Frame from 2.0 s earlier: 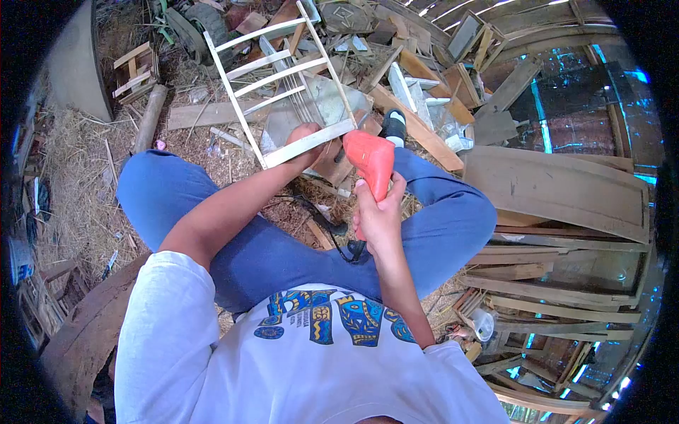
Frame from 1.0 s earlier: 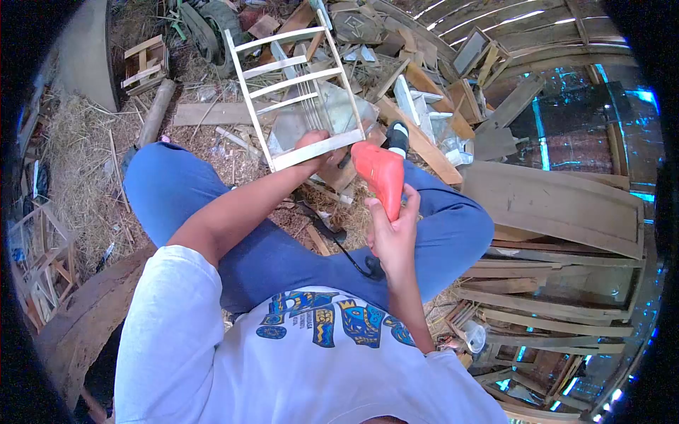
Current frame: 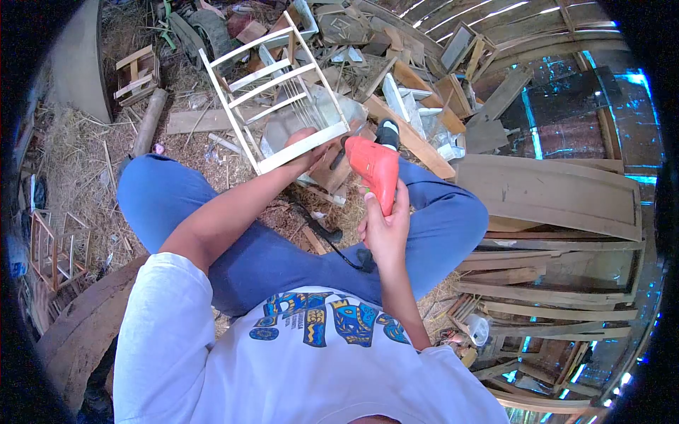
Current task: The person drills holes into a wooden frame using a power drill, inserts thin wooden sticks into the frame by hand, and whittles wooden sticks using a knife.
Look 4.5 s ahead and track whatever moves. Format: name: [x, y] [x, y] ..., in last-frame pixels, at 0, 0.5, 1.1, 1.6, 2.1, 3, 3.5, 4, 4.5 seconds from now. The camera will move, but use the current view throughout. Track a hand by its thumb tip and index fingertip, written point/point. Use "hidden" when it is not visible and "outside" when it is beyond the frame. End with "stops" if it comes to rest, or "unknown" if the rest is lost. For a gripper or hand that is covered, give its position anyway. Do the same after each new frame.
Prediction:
wooden cage frame: [275, 95] [274, 96] [272, 96] [276, 98] [267, 96] [281, 87] [298, 95] [306, 104] [174, 63]
red power drill: [375, 170] [373, 168] [369, 166] [355, 165] [376, 171] [436, 150] [459, 156] [464, 153] [429, 98]
left hand: [328, 147]/[316, 142] [327, 148]/[315, 142] [324, 145]/[317, 142] [326, 148]/[318, 140] [323, 139]/[315, 131] [302, 68]/[287, 71] [290, 36]/[298, 48] [288, 39]/[301, 54] [176, 22]/[185, 34]
right hand: [369, 194]/[386, 176] [367, 193]/[384, 176] [363, 193]/[384, 174] [349, 187]/[372, 171] [372, 202]/[392, 182] [450, 204]/[445, 170] [473, 232]/[464, 177] [478, 229]/[470, 176] [464, 160]/[434, 125]

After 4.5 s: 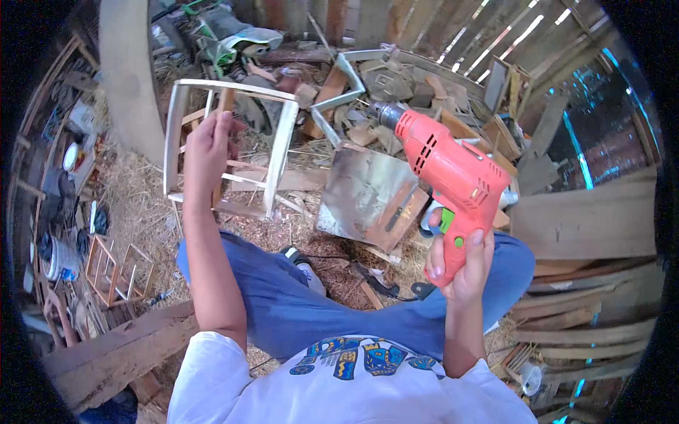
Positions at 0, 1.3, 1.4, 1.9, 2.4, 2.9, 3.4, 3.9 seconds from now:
wooden cage frame: [231, 146] [319, 156] [327, 159] [333, 163] [344, 164] stops
red power drill: [451, 172] [468, 213] [473, 219] [466, 238] [444, 241] [433, 238] [427, 237] [425, 239]
left hand: [227, 111]/[237, 118] [362, 162]/[354, 155] [368, 171]/[360, 163] [385, 200]/[381, 189] [381, 215]/[377, 207] stops
right hand: [483, 229]/[460, 195] [491, 263]/[485, 224] [493, 267]/[490, 231] [476, 271]/[482, 246] [450, 261]/[454, 246] [437, 256]/[444, 241] [427, 256]/[438, 240] [424, 258]/[436, 242]

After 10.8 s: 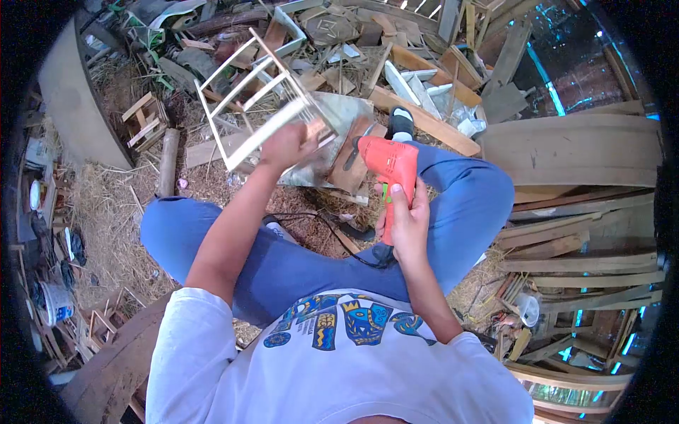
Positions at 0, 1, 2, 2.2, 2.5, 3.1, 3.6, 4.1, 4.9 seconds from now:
wooden cage frame: [265, 104] [119, 149] [167, 103] [191, 96] [214, 108] [217, 101] [220, 124] [238, 163] [328, 225]
red power drill: [389, 166] [211, 145] [234, 154] stops
thin wooden stick: hidden hidden hidden hidden hidden hidden [341, 23] [267, 83] [413, 190]
left hand: [313, 141]/[302, 135] [94, 111]/[115, 121] [157, 61]/[172, 82] [179, 55]/[196, 80] [209, 59]/[222, 89] [203, 59]/[228, 80] [195, 79]/[210, 78] [229, 106]/[253, 104] [357, 172]/[365, 159]
right hand: [396, 185]/[400, 172] [231, 152]/[235, 154] [293, 127]/[293, 128] [337, 121]/[340, 118] [342, 134]/[353, 126] [327, 128]/[335, 120] [349, 20]/[350, 16] [334, 92]/[312, 80] [437, 224]/[450, 221]

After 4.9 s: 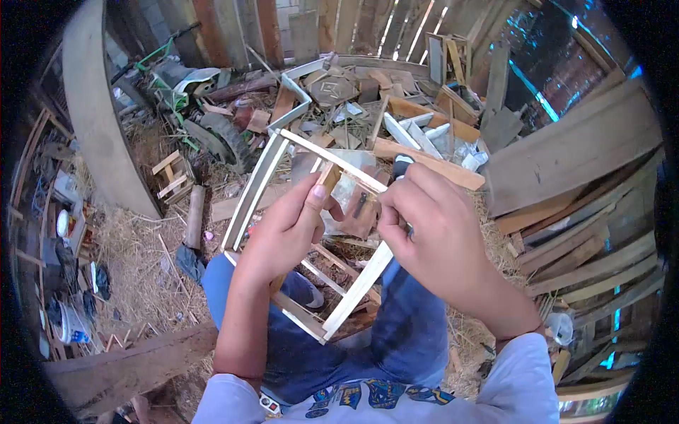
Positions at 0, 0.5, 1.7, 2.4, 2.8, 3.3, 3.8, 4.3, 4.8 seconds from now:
wooden cage frame: [311, 231] [331, 248] [334, 232] [336, 233] [336, 236] [333, 234] [334, 233] [327, 233] [325, 230]
thin wooden stick: [363, 188] [377, 206] [383, 197] [386, 197] [388, 200] [387, 202] [408, 215] [399, 228] [399, 229]
left hand: [324, 183]/[339, 181] [319, 208]/[335, 197] [337, 200]/[347, 182] [338, 201]/[350, 183] [347, 203]/[356, 199] [359, 210]/[353, 188] [356, 214]/[352, 192] [341, 212]/[347, 210] [347, 217]/[344, 222]
right hand: [391, 214]/[399, 207] [410, 240]/[415, 225] [410, 236]/[411, 221] [410, 236]/[413, 217] [416, 230]/[412, 214] [410, 223]/[410, 213] [431, 228]/[434, 221] [425, 247]/[423, 240] [427, 252]/[423, 243]

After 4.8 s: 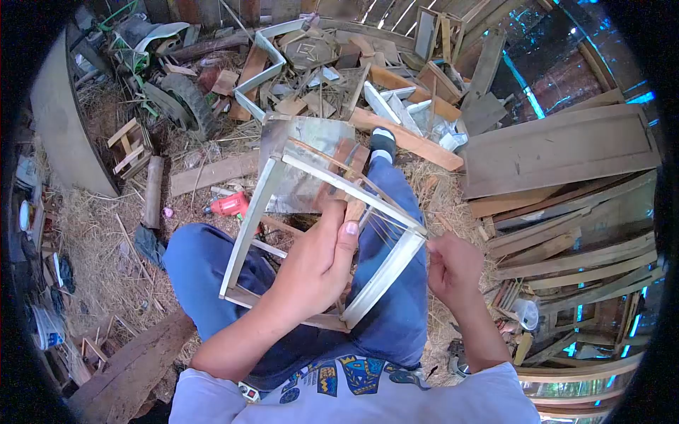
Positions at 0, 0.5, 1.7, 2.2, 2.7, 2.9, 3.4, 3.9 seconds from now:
thin wooden stick: [401, 228] [390, 220] [405, 222] [390, 214] [377, 207] [373, 201] [364, 182] [365, 186]
left hand: [354, 223]/[343, 224] [359, 228]/[349, 226] [354, 216]/[357, 213] [356, 219]/[354, 217] [356, 218]/[354, 215] [340, 200]/[350, 195] [318, 148]/[343, 184] [308, 156]/[328, 162]
right hand: [429, 255]/[430, 248] [416, 246]/[418, 240] [431, 243]/[439, 231] [422, 239]/[427, 231] [415, 234]/[419, 227] [416, 230]/[421, 224] [412, 210]/[416, 205] [415, 214]/[419, 208]

